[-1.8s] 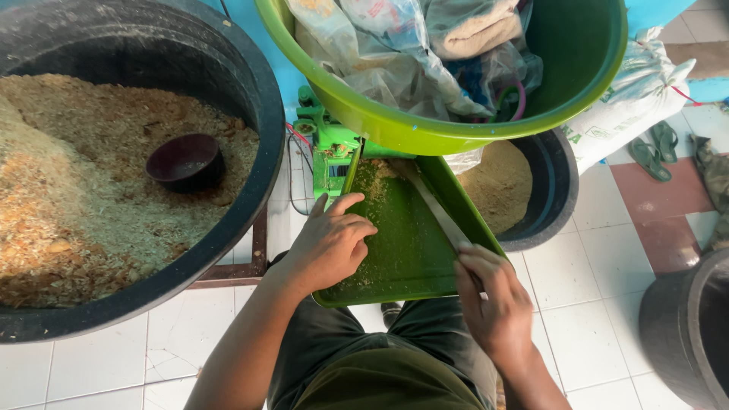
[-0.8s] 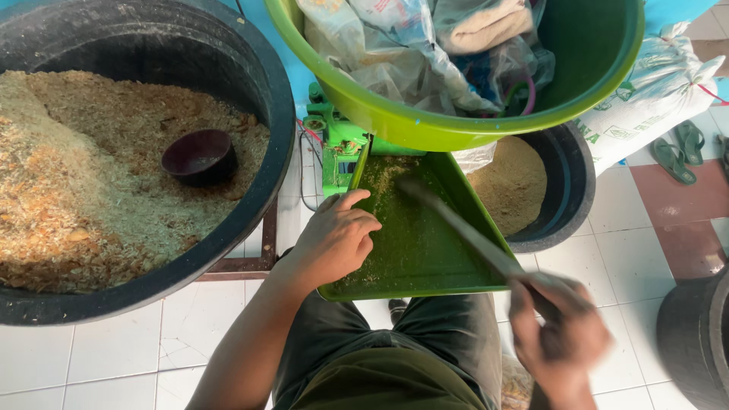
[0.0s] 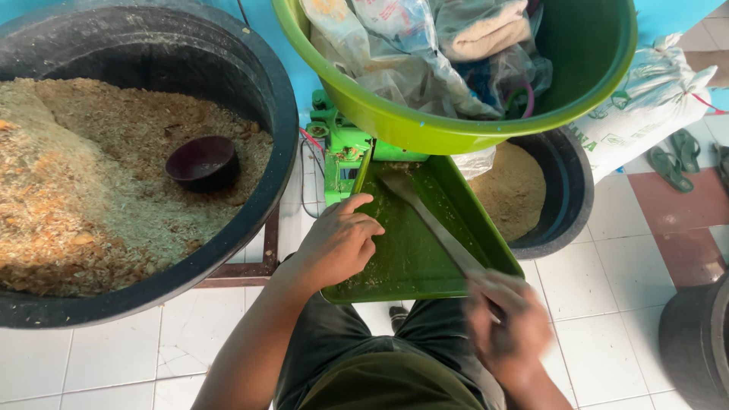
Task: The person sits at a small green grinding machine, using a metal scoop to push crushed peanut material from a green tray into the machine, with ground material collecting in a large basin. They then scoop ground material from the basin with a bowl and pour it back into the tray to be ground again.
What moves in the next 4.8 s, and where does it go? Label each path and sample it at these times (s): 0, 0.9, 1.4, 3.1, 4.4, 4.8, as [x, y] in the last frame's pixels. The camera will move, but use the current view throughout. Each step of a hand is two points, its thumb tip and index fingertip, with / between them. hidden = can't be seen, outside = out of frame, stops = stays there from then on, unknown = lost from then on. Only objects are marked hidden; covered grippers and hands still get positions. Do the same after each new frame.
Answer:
long-handled spatula: [450, 244] [452, 226] [462, 249] [457, 227] stops
left hand: [366, 240]/[377, 232] [365, 242]/[373, 234] [368, 241]/[374, 226] [165, 135]/[167, 137] [212, 121]/[207, 114] [184, 100]/[186, 99]
right hand: [468, 280]/[483, 276] [466, 273]/[477, 265] [481, 280]/[497, 281] unknown

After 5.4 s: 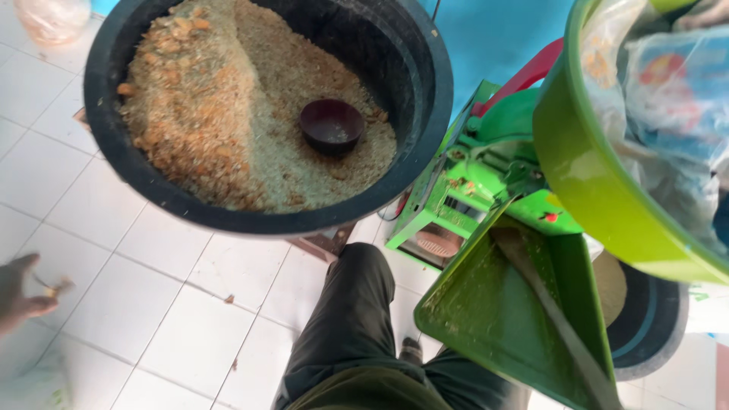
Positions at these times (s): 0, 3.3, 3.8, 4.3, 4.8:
long-handled spatula: [556, 317] [555, 255] [350, 201] [340, 196] [340, 196]
left hand: [121, 281]/[122, 265] [236, 118]/[237, 115] [226, 155]/[224, 142] [225, 142]/[215, 127] [227, 146]/[219, 132]
right hand: [625, 373]/[637, 382] [585, 300]/[611, 294] [361, 202]/[369, 192] [270, 151]/[267, 139] [287, 110]/[292, 107]

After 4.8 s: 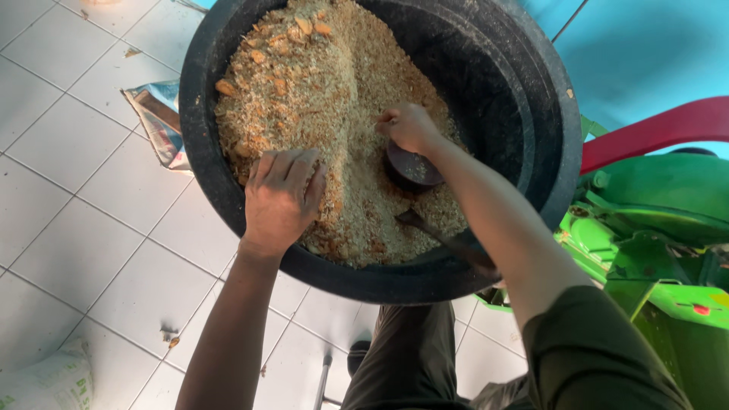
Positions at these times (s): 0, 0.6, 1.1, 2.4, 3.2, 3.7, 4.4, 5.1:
left hand: [319, 168]/[314, 152] [321, 168]/[316, 157] [320, 166]/[316, 158] [201, 332]/[180, 291] [348, 214]/[350, 198] [336, 196]/[337, 187] [298, 202]/[296, 187] [289, 205]/[283, 193]
right hand: [368, 124]/[371, 120] [357, 113]/[361, 112] [384, 110]/[387, 106] [375, 203]/[358, 197] [359, 206]/[360, 206] [354, 199]/[354, 199] [325, 221]/[332, 217] [333, 212]/[335, 211]

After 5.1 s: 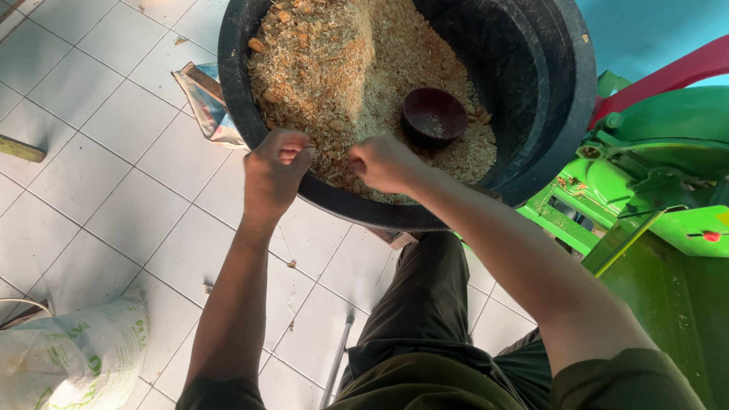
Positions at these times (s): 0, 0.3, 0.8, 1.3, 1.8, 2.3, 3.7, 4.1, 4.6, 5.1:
maroon plastic bowl: [434, 117] [434, 117] [434, 117] [434, 117] [434, 117] [428, 117] [443, 12] [406, 77] [419, 121] [432, 141]
left hand: [310, 148]/[305, 137] [246, 218]/[239, 212] [215, 202]/[210, 189] [364, 149]/[367, 143] [374, 162]/[378, 142] [243, 141]/[219, 131] [365, 172]/[348, 145] [362, 170]/[349, 148] [358, 164]/[346, 144] [355, 160]/[344, 145]
right hand: [352, 163]/[354, 164] [375, 152]/[380, 151] [354, 174]/[348, 168] [389, 198]/[388, 190] [372, 153]/[366, 156] [415, 124]/[416, 112] [419, 26]/outside [405, 101]/[399, 43] [424, 133]/[421, 86] [444, 133]/[445, 109]

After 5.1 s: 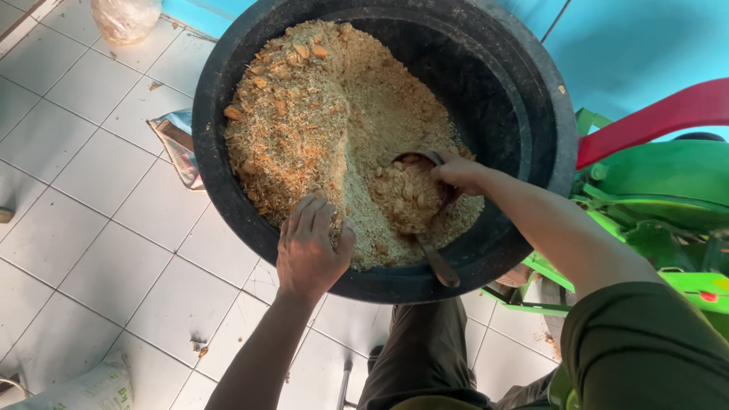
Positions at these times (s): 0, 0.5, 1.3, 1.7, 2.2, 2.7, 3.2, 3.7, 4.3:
maroon plastic bowl: [419, 184] [454, 160] [618, 305] [676, 361] [716, 372] [717, 394] [701, 387] [581, 257] [576, 277]
left hand: [343, 223]/[330, 207] [344, 204]/[334, 184] [601, 281]/[573, 225] [648, 315]/[624, 283] [630, 308]/[607, 274] [608, 319]/[666, 289] [630, 360]/outside [514, 260]/[513, 206] [517, 283]/[514, 245]
right hand: [431, 178]/[430, 151] [472, 158]/[462, 136] [680, 323]/[629, 288] [726, 384]/outside outside outside outside [662, 364]/[661, 350] [643, 352]/[647, 345]

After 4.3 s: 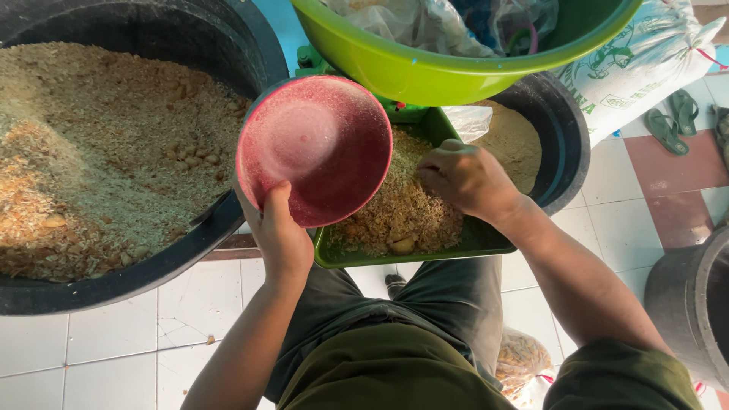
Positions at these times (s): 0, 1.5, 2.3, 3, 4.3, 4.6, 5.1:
long-handled spatula: [211, 212] [211, 212] [166, 208] [389, 182] [480, 172] [465, 170] [448, 178]
maroon plastic bowl: [314, 150] [192, 128] [190, 119] stops
left hand: [281, 185]/[263, 156] [189, 96]/[125, 75] [147, 210]/[147, 191] [503, 305]/[529, 235] [351, 194]/[360, 176] [356, 196]/[363, 179] [363, 201]/[366, 186]
right hand: [420, 175]/[421, 168] [512, 213]/[534, 209] [444, 212]/[443, 201] [433, 257]/[460, 197] [507, 183]/[553, 185] [480, 190]/[523, 187] [466, 207]/[504, 204]

